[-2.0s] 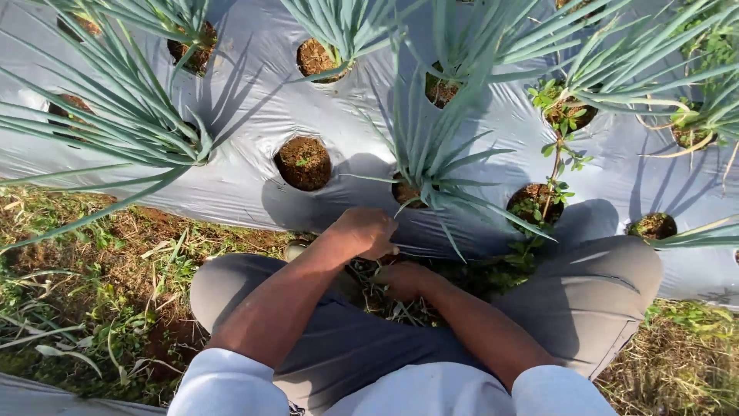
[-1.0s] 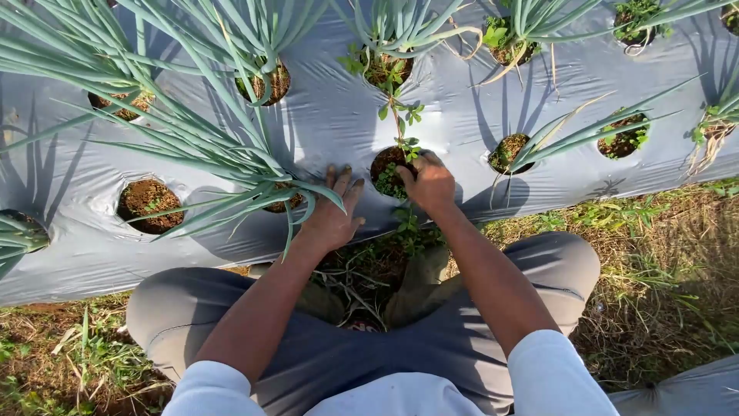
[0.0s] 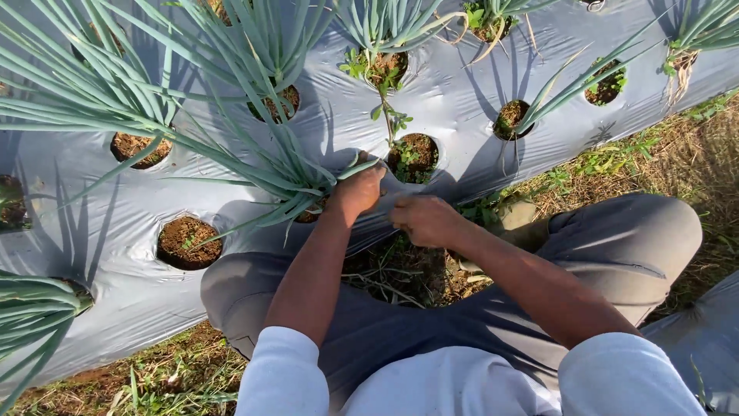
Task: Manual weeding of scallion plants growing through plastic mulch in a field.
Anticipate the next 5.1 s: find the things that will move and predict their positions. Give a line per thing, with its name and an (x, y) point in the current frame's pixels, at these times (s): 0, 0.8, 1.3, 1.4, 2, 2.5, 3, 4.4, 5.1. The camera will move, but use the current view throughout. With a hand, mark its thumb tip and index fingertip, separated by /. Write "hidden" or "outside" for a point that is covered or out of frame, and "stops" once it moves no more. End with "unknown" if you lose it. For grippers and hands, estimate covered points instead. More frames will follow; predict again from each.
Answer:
small green weed sprigs: (409, 165) (409, 165) (409, 165) (407, 146) (398, 138) hidden hidden hidden hidden
left hand: (376, 176)/(374, 170) (377, 187)/(374, 158) (378, 183)/(372, 163) (378, 182)/(373, 165) (372, 182)/(376, 169) (376, 181)/(379, 166) (379, 188)/(384, 168) (380, 188)/(383, 168) (382, 157)/(371, 157)
right hand: (398, 215)/(404, 217) (402, 172)/(407, 168) (398, 167)/(396, 161) (395, 168)/(392, 160) (383, 165)/(380, 157) (421, 194)/(418, 186) (418, 149)/(421, 142) (412, 155)/(411, 149) (415, 150)/(415, 149)

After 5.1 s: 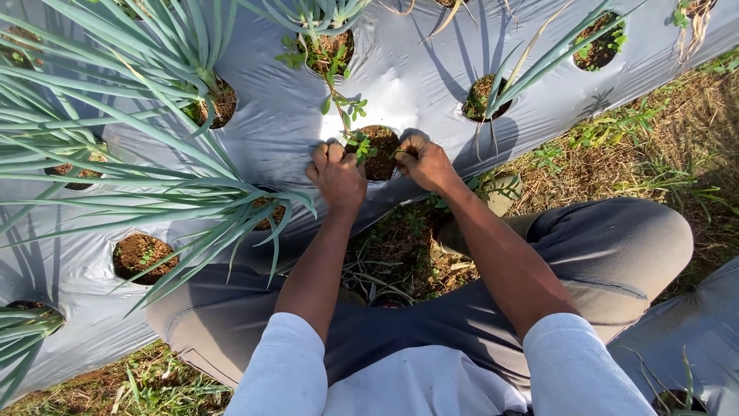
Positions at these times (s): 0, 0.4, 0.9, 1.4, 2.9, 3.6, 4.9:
long trailing weed stem: (342, 105) (342, 105) (342, 105) (342, 105) (362, 123) hidden hidden
left hand: (367, 164)/(354, 165) (361, 169)/(353, 168) (400, 249)/(397, 237) (358, 162)/(348, 155) (332, 131)/(305, 105) (349, 107)/(332, 89) (312, 111)/(305, 111)
right hand: (399, 156)/(399, 156) (400, 156)/(400, 155) (398, 187)/(395, 182) (378, 164)/(379, 158) (343, 92)/(342, 96) (369, 102)/(375, 63) (365, 95)/(374, 56)

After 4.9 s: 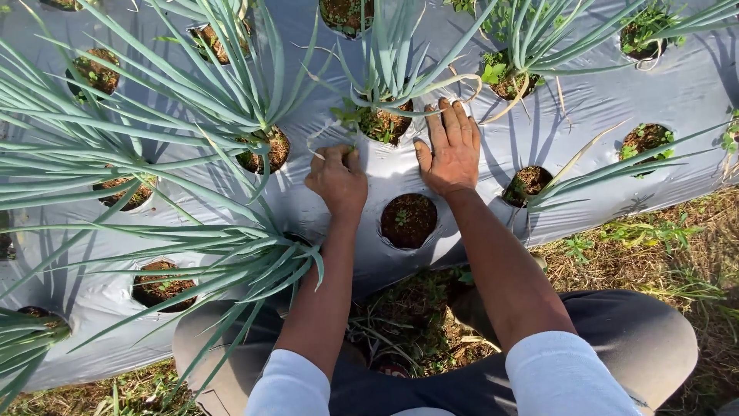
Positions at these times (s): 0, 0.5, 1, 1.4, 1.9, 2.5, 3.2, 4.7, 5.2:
broad-leaved weed clump: (353, 116) (366, 122) (372, 114) (371, 119) (358, 124) (376, 115) (367, 121) (392, 116) (391, 117)
left hand: (358, 148)/(351, 148) (369, 132)/(356, 126) (362, 114)/(360, 125) (362, 121)/(359, 128) (355, 133)/(350, 123) (364, 109)/(361, 110) (369, 134)/(356, 120) (363, 113)/(358, 121) (358, 116)/(356, 128)

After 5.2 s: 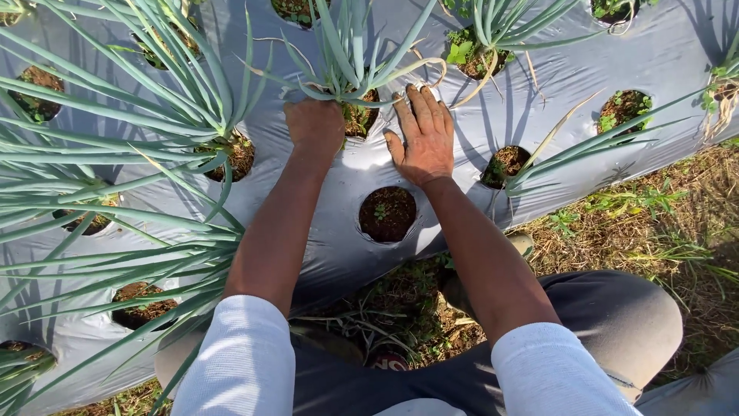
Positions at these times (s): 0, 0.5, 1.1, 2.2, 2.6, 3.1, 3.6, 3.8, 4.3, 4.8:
left hand: (328, 114)/(327, 127) (338, 127)/(330, 131) (402, 290)/(390, 278) (339, 120)/(340, 109) (315, 119)/(318, 109) (335, 106)/(342, 104) (335, 106)/(340, 93) (337, 106)/(343, 98) (321, 122)/(325, 114) (337, 131)/(335, 127)
right hand: (384, 134)/(395, 98) (389, 133)/(400, 96) (384, 145)/(390, 118) (361, 152)/(381, 157) (362, 151)/(380, 155) stops

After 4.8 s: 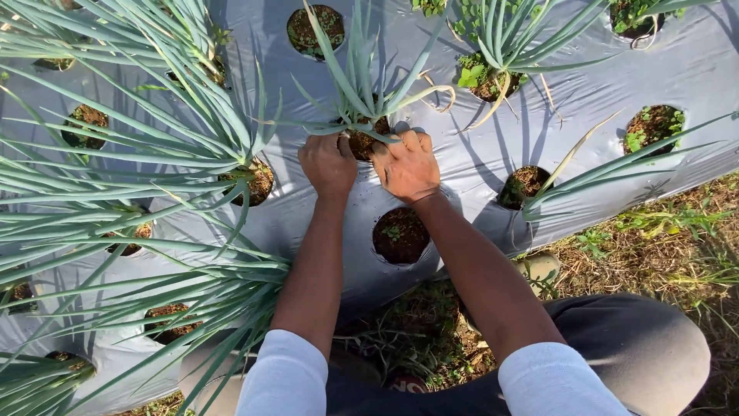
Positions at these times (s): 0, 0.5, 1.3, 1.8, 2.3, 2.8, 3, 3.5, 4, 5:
curled dry scallion leaf: (442, 89) (432, 91) (408, 83) (422, 86) hidden hidden hidden (375, 152) (381, 182) hidden
left hand: (344, 136)/(342, 132) (362, 142)/(364, 137) (367, 147)/(361, 129) (364, 147)/(363, 127) (366, 152)/(369, 129) (365, 153)/(366, 128) (365, 153)/(368, 131) (361, 211)/(367, 195) (376, 269)/(384, 262) (282, 257)/(271, 253)
right hand: (368, 154)/(384, 159) (387, 111)/(402, 85) (375, 118)/(391, 124) (393, 123)/(400, 120) (382, 125)/(383, 125) (382, 155)/(388, 154) (396, 160)/(395, 162) (384, 166)/(391, 155) (396, 202)/(392, 200) (390, 248)/(400, 246)

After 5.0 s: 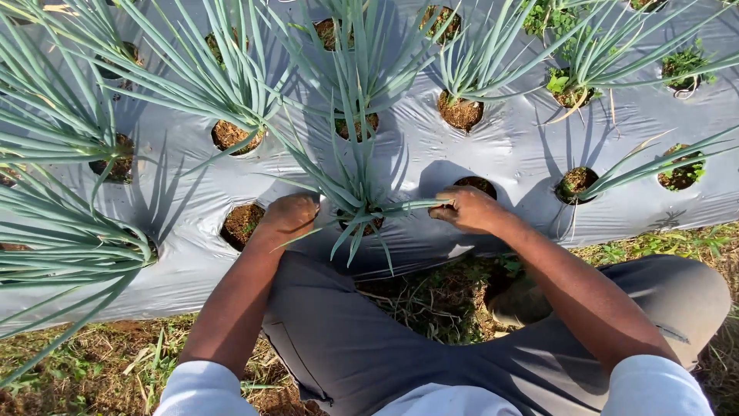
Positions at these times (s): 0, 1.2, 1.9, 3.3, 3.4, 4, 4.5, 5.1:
small leafy weed tuft: hidden (317, 85) (333, 85) (353, 92) (353, 95) (371, 86) (375, 74) hidden
left hand: (324, 212)/(315, 207) (317, 149)/(313, 121) (321, 155)/(312, 125) (324, 164)/(316, 132) (325, 165)/(316, 131) (325, 154)/(320, 130) (313, 141)/(311, 127) (325, 93)/(326, 97)
right hand: (430, 211)/(436, 213) (319, 93)/(321, 78) (336, 97)/(346, 96) (360, 83)/(366, 85) (359, 81)/(366, 91) (359, 80)/(361, 71) (360, 80)/(362, 74) (351, 86)/(346, 73)

